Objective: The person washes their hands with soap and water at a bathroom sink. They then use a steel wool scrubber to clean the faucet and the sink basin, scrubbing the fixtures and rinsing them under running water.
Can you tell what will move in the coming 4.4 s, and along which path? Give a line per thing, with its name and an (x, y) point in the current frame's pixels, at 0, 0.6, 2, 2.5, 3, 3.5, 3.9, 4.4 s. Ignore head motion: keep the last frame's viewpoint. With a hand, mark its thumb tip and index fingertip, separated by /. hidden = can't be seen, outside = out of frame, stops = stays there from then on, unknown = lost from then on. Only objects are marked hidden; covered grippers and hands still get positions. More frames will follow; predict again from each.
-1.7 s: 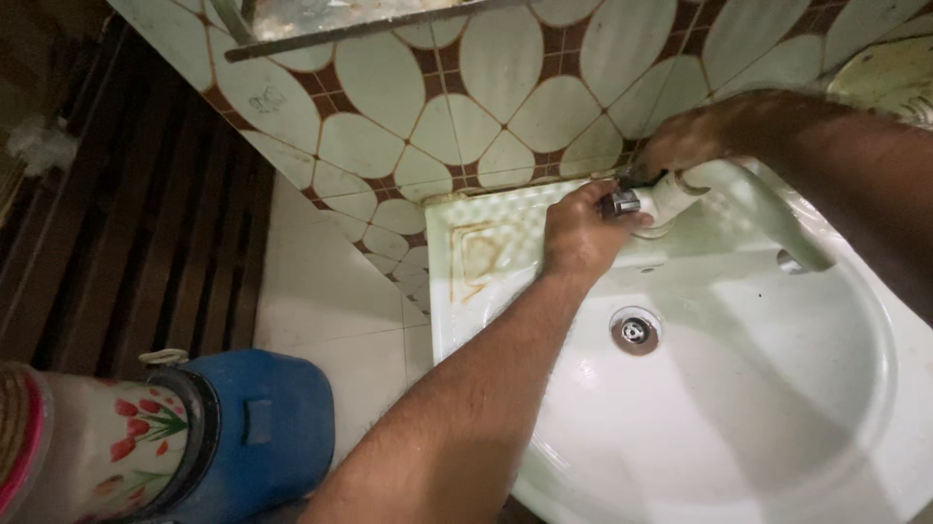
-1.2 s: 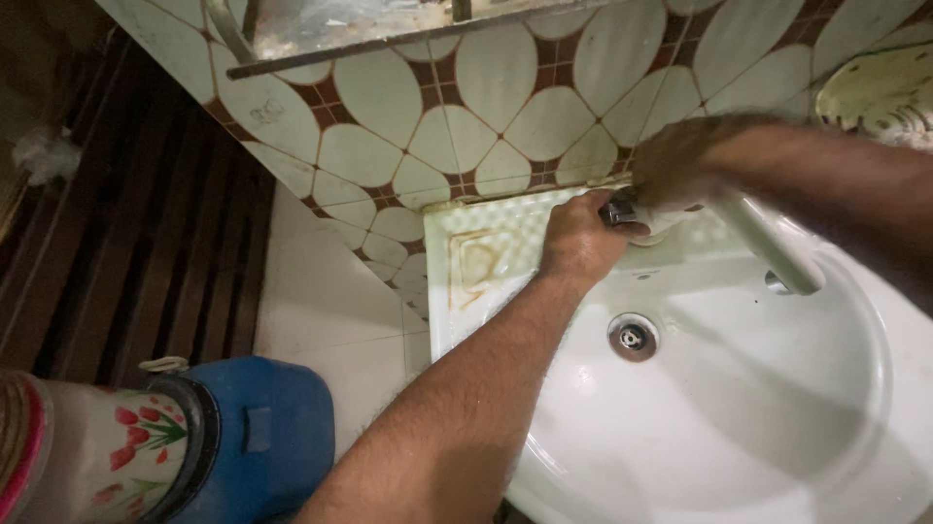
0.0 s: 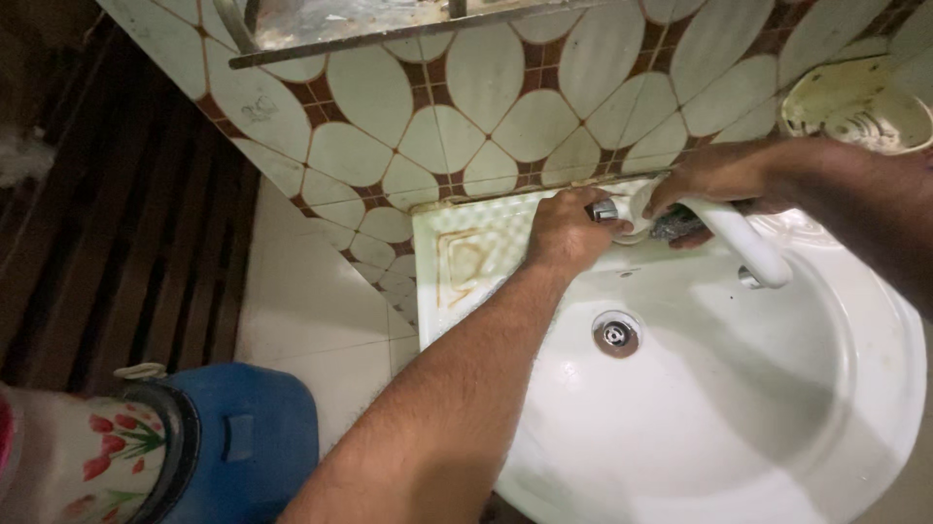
steel wool scrubber: (675, 223) (622, 165) (618, 199) (613, 195) (663, 177) (705, 216) (664, 236) (730, 262)
white swivel faucet: (710, 213) (718, 200) (736, 213) (748, 235) (641, 202) (670, 206) (668, 206) (686, 246)
left hand: (633, 231)/(608, 199) (626, 226)/(597, 197) (626, 231)/(600, 218) (621, 232)/(596, 219) (616, 225)/(594, 216) (618, 240)/(595, 224) (608, 234)/(603, 203) (692, 171)/(704, 186)
right hand: (641, 208)/(655, 218) (638, 185)/(625, 168) (632, 195)/(628, 192) (621, 199)/(641, 191) (681, 189)/(669, 156) (695, 224)/(714, 210) (646, 211)/(663, 229) (743, 243)/(700, 227)

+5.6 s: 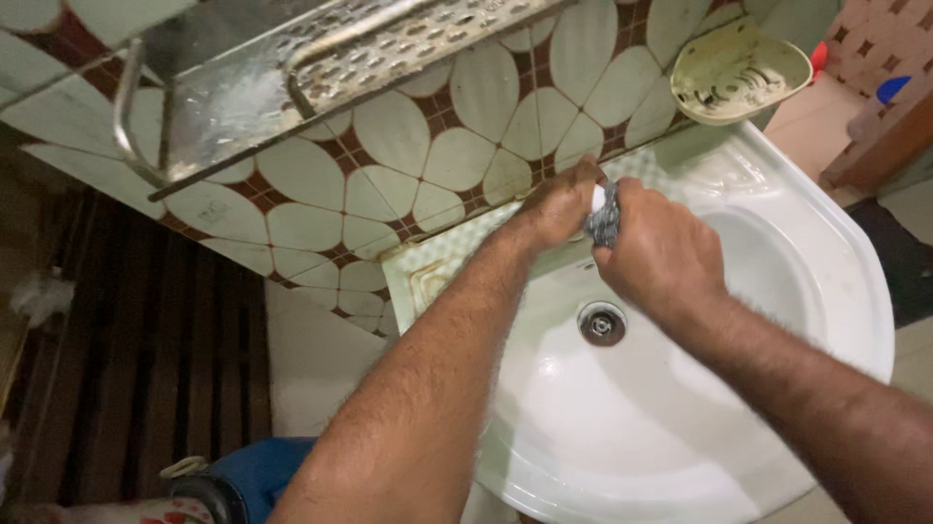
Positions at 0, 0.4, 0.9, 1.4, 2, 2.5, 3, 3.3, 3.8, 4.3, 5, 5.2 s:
steel wool scrubber: (604, 221) (606, 215) (623, 277) (588, 224) (612, 206) (619, 209) (576, 224) (588, 225) (619, 251) (603, 201) (666, 281) (668, 262)
white swivel faucet: (598, 198) (592, 198) (611, 227) (584, 201) (600, 228) (602, 221) (595, 223) (590, 224) (597, 227) (594, 185) (619, 210) (628, 219)
left hand: (587, 158)/(599, 195) (581, 167)/(602, 187) (582, 165)/(597, 190) (583, 173)/(593, 189) (580, 177)/(595, 180) (581, 172)/(593, 174) (575, 170)/(586, 169) (573, 168)/(594, 180) (587, 173)/(610, 180) (594, 166)/(605, 171) (578, 221)/(606, 156) (598, 228)/(632, 182)
right hand: (604, 247)/(624, 204) (597, 248)/(621, 216) (594, 218)/(589, 232) (594, 243)/(604, 211) (574, 240)/(577, 243) (578, 235)/(577, 242) (565, 247)/(586, 158) (592, 195)/(607, 226) (584, 226)/(574, 222) (612, 225)/(615, 190) (649, 205)/(609, 238) (663, 192)/(618, 225)

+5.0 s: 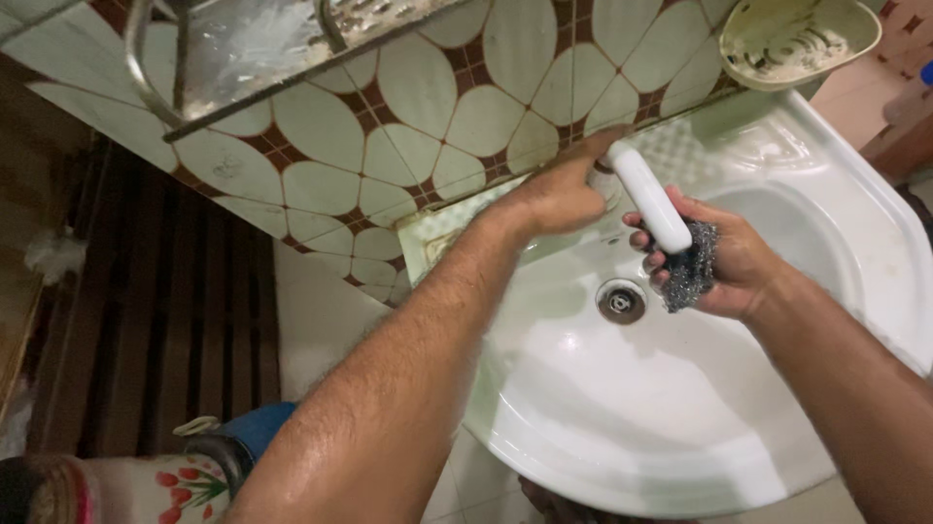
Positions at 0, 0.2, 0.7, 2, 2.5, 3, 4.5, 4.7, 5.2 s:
steel wool scrubber: (691, 265) (694, 246) (673, 243) (602, 198) (594, 216) (595, 209) (605, 203) (603, 225) (616, 163)
white swivel faucet: (641, 189) (651, 199) (622, 147) (626, 151) (616, 144) (622, 149) (615, 123) (616, 118) (638, 108)
left hand: (597, 201)/(629, 130) (618, 209)/(657, 159) (596, 154)/(620, 126) (594, 163)/(620, 134) (584, 147)/(579, 111) (583, 154)/(581, 116) (591, 133)/(578, 110) (596, 127)/(575, 111) (602, 125)/(572, 114)
right hand: (674, 184)/(630, 219) (691, 170)/(640, 205) (702, 192)/(670, 212) (599, 197)/(608, 173) (595, 212)/(591, 194) (587, 188)/(584, 176) (598, 192)/(595, 183) (595, 205)/(593, 197) (604, 140)/(610, 128)

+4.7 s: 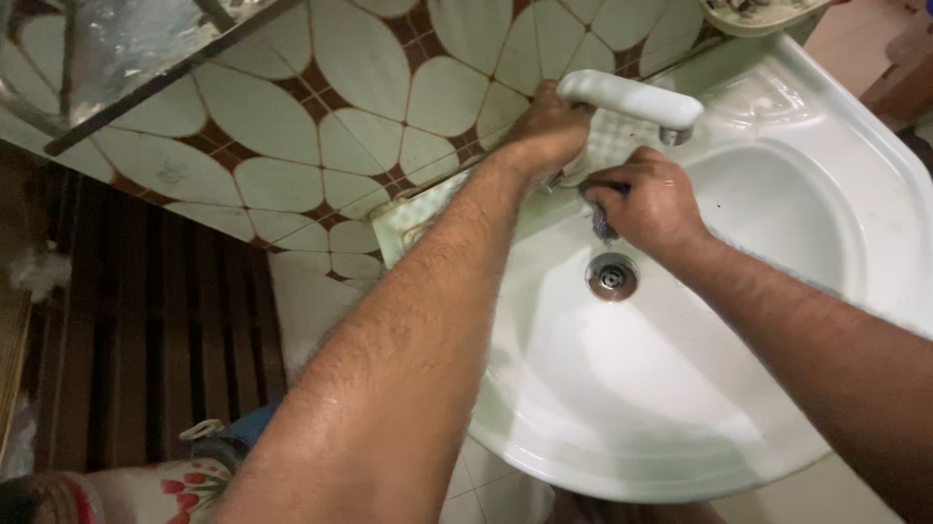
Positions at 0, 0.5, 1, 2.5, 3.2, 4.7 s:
steel wool scrubber: (602, 213) (618, 145) (608, 169) (630, 180) (652, 260) hidden
white swivel faucet: (615, 96) (639, 84) (637, 89) (664, 98) (633, 135) (697, 72)
left hand: (592, 106)/(571, 90) (599, 105)/(568, 94) (598, 108)/(578, 96) (618, 110)/(594, 97) (595, 181)/(565, 165) (659, 217)/(649, 219)
right hand: (593, 191)/(592, 182) (605, 121)/(612, 108) (604, 142)/(607, 138) (626, 125)/(633, 122) (678, 214)/(638, 227) (654, 221)/(637, 227)

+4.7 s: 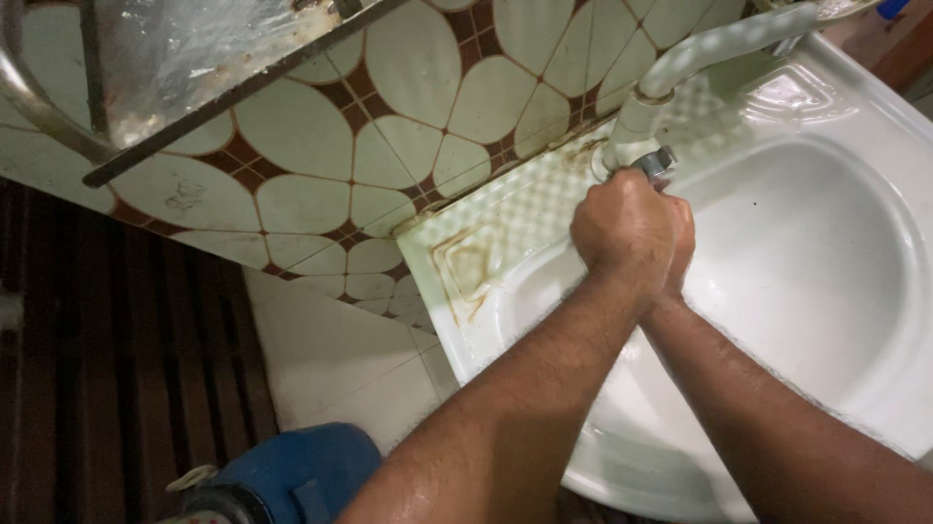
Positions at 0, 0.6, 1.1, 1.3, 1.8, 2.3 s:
steel wool scrubber: hidden (652, 210) (629, 226) (589, 193) (626, 200) (617, 193)
white swivel faucet: (685, 63) (693, 75) (688, 95) (700, 98) (710, 103) (702, 103)
left hand: (657, 196)/(646, 199) (640, 252)/(643, 218) (586, 237)/(598, 228) (564, 212)/(566, 173) (628, 218)/(606, 158) (607, 183)/(600, 156)
right hand: (646, 202)/(630, 208) (639, 214)/(677, 163) (635, 184)/(678, 165) (643, 190)/(682, 162) (650, 189)/(690, 158) (621, 188)/(654, 179)

